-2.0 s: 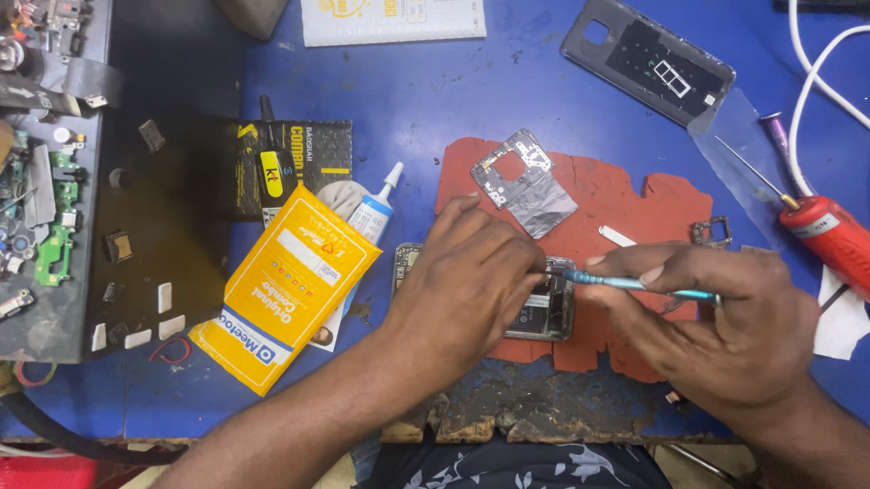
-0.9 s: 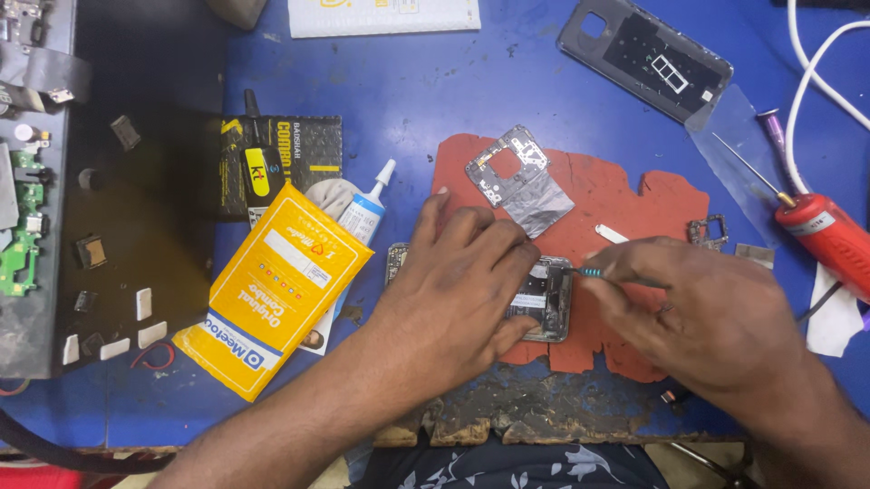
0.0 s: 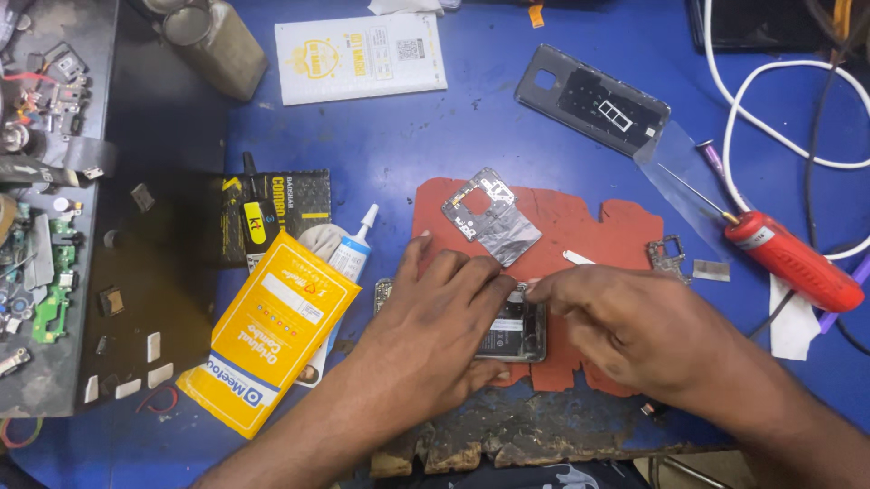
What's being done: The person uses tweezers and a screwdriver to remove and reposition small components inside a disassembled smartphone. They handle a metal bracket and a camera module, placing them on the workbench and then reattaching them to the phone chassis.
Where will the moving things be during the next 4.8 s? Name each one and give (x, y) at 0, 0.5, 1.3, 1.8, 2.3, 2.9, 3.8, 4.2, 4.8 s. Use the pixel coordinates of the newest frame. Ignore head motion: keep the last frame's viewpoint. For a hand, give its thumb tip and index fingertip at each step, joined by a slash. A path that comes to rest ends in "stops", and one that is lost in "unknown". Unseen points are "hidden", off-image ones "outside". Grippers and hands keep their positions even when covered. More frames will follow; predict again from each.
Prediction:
teal precision screwdriver: hidden hidden (714, 100) (717, 132) (675, 110) (692, 163) (596, 260) (602, 267) (595, 276)
left hand: (502, 383)/(505, 280) (519, 385)/(530, 282) (538, 381)/(544, 282) (520, 310)/(522, 260) (517, 308)/(522, 264) (508, 299)/(508, 260) (504, 296)/(495, 284) (513, 296)/(507, 281) (503, 296)/(500, 282)
right hand: (554, 316)/(552, 282) (571, 313)/(566, 286) (694, 113)/(745, 67) (691, 141)/(745, 113) (671, 118)/(699, 86) (673, 170)/(728, 142) (590, 278)/(627, 240) (598, 283)/(631, 252) (590, 292)/(628, 260)

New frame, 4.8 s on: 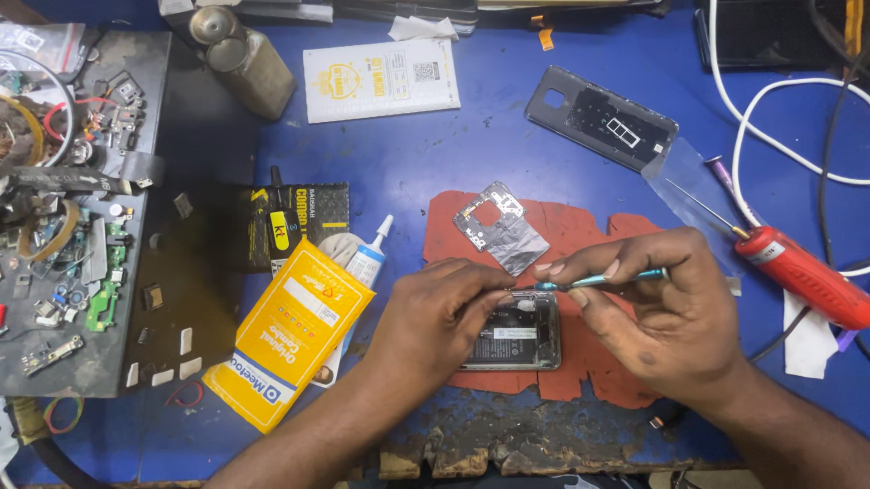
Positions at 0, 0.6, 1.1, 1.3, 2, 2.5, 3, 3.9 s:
teal precision screwdriver: (591, 281) (592, 298) (579, 301) (577, 301) hidden hidden hidden hidden
left hand: (506, 299)/(503, 285) (493, 321)/(501, 314) (489, 323)/(500, 316) (489, 323)/(499, 316) (490, 324)/(498, 318) (500, 301)/(517, 285) (503, 303)/(520, 286) (511, 315)/(522, 301)
right hand: (588, 297)/(622, 265) (584, 317)/(582, 286) (574, 323)/(575, 301) (571, 320)/(577, 294) (553, 326)/(547, 299) (571, 329)/(558, 308) (577, 330)/(556, 303) (567, 327)/(562, 295)

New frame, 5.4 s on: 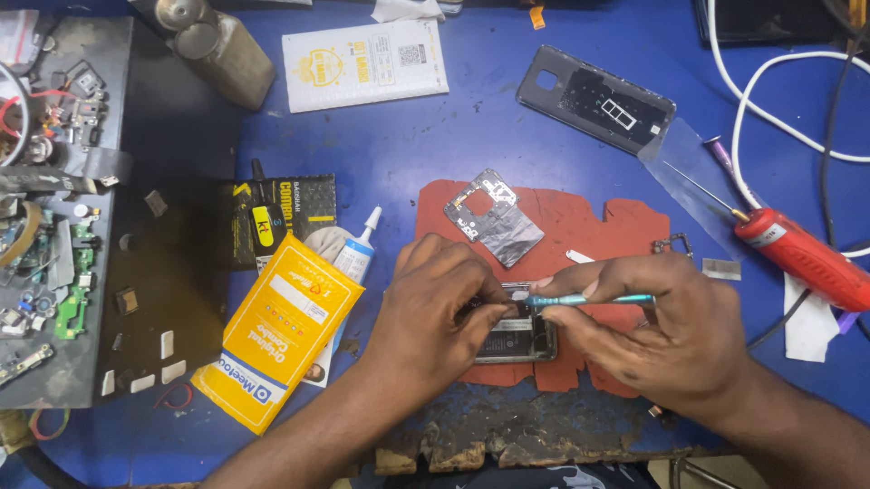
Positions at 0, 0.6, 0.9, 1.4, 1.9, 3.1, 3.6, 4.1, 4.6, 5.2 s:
teal precision screwdriver: (585, 299) (595, 313) (594, 338) (571, 333) (604, 319) hidden (585, 326) (569, 332) (601, 309) (647, 278)
left hand: (501, 314)/(488, 301) (516, 372)/(514, 276) (503, 381)/(504, 280) (506, 381)/(505, 282) (505, 380)/(504, 281) (505, 383)/(505, 281) (500, 386)/(503, 286) (508, 385)/(509, 284) (518, 383)/(520, 282) (513, 384)/(511, 283)
right hand: (560, 312)/(602, 278) (585, 334)/(602, 300) (591, 360)/(615, 333) (577, 358)/(593, 343) (591, 331)/(624, 297) (567, 372)/(578, 346) (567, 352)/(561, 319) (574, 364)/(562, 330) (578, 359)/(565, 319) (575, 360)/(564, 329)

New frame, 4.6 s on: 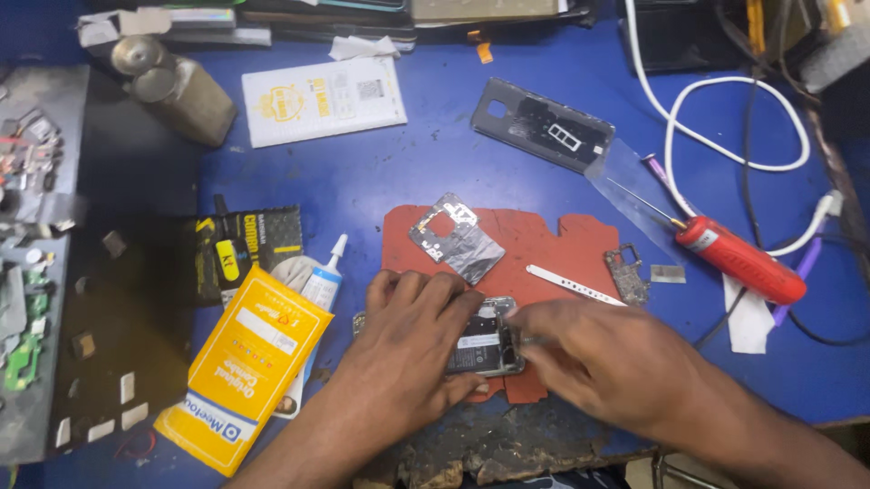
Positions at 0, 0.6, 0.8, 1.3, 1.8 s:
teal precision screwdriver: (552, 318) (588, 287) (601, 275) (652, 159) (628, 140)
left hand: (482, 396)/(477, 298) (477, 397)/(469, 300) (475, 396)/(468, 301) (486, 377)/(506, 338) (480, 384)/(507, 348)
right hand: (536, 367)/(522, 330) (534, 369)/(522, 340) (579, 290)/(596, 245) (627, 166)/(674, 135) (615, 149)/(648, 113)

